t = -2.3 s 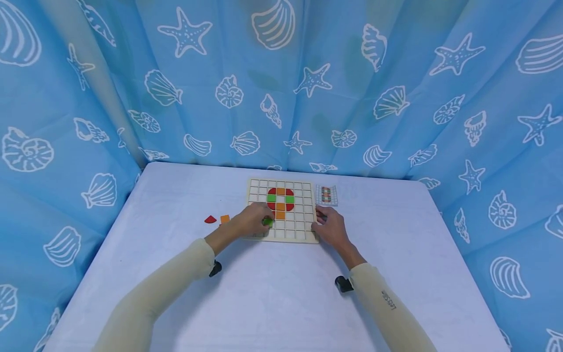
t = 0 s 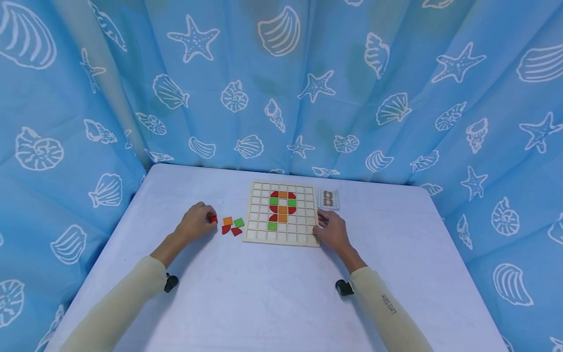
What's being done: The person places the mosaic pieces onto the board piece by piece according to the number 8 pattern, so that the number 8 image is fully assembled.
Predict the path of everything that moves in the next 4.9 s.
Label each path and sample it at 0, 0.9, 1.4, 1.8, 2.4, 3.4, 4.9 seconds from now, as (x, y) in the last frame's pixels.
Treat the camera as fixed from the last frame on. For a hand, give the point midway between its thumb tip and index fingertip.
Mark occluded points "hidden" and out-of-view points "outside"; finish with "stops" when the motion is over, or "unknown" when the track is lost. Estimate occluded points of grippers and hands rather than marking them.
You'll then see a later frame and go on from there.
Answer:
red quarter-circle mosaic tile: (212, 218) (214, 219) (215, 217) (227, 216) (257, 226) (272, 230) (272, 235)
left hand: (224, 220) (227, 220) (229, 220) (240, 219) (268, 228) (284, 231) (239, 218)

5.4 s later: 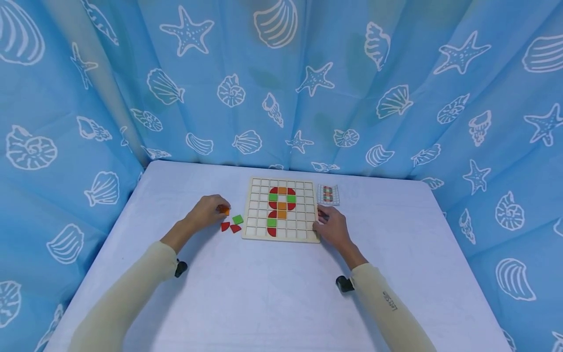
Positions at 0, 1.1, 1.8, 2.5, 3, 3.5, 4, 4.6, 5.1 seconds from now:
orange square mosaic tile: (225, 211) (255, 219) (277, 231) (280, 231) stops
red quarter-circle mosaic tile: (225, 226) (225, 226) (225, 226) (225, 226) (225, 226) (224, 225) (222, 215) (221, 214) (223, 210)
left hand: (235, 211) (265, 218) (287, 231) (290, 231) (250, 215) (234, 226) (231, 216) (232, 214) (233, 211)

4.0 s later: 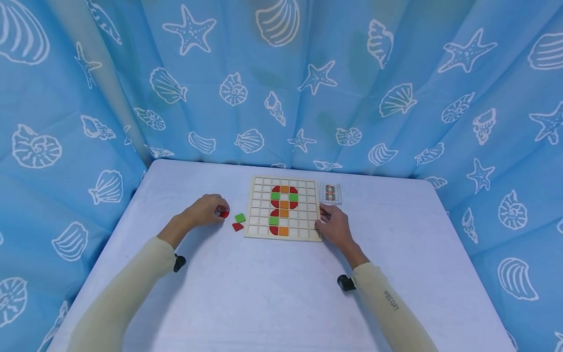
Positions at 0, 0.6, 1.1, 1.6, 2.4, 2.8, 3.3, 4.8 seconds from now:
red quarter-circle mosaic tile: (224, 214) (224, 212) (225, 209) (238, 208) (285, 226) (293, 230) stops
left hand: (234, 215) (234, 213) (235, 210) (249, 209) (293, 226) (301, 229) (303, 231) (296, 218)

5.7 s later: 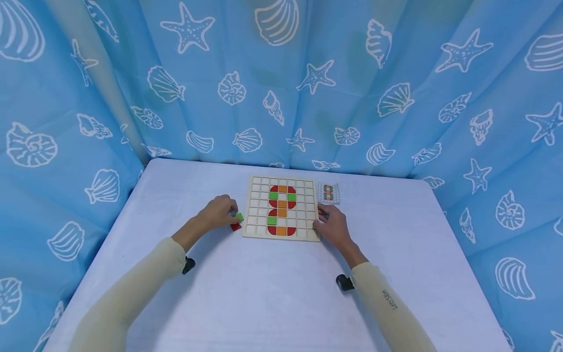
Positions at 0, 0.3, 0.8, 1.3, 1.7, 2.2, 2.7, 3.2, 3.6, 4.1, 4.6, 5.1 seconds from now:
green square mosaic tile: (238, 217) (239, 217) (236, 212) (237, 211) (238, 210) (261, 211) (285, 219) (291, 221) stops
red quarter-circle mosaic tile: (235, 227) (235, 227) (235, 227) (235, 227) (235, 227) (235, 227) (235, 227) (235, 227) (235, 227) (235, 227) (237, 226) (236, 213)
left hand: (245, 215) (246, 214) (247, 213) (249, 213) (251, 211) (272, 212) (296, 220) (302, 220) (300, 218) (274, 211) (246, 226) (246, 216)

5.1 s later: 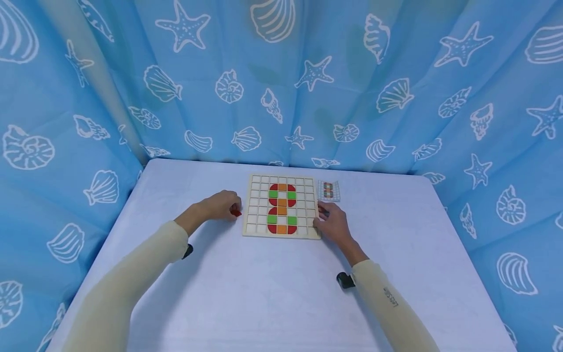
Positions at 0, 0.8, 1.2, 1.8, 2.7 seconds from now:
red quarter-circle mosaic tile: (236, 212) (235, 210) (236, 207) (266, 206) (293, 208)
left hand: (246, 215) (247, 213) (248, 212) (277, 212) (302, 214)

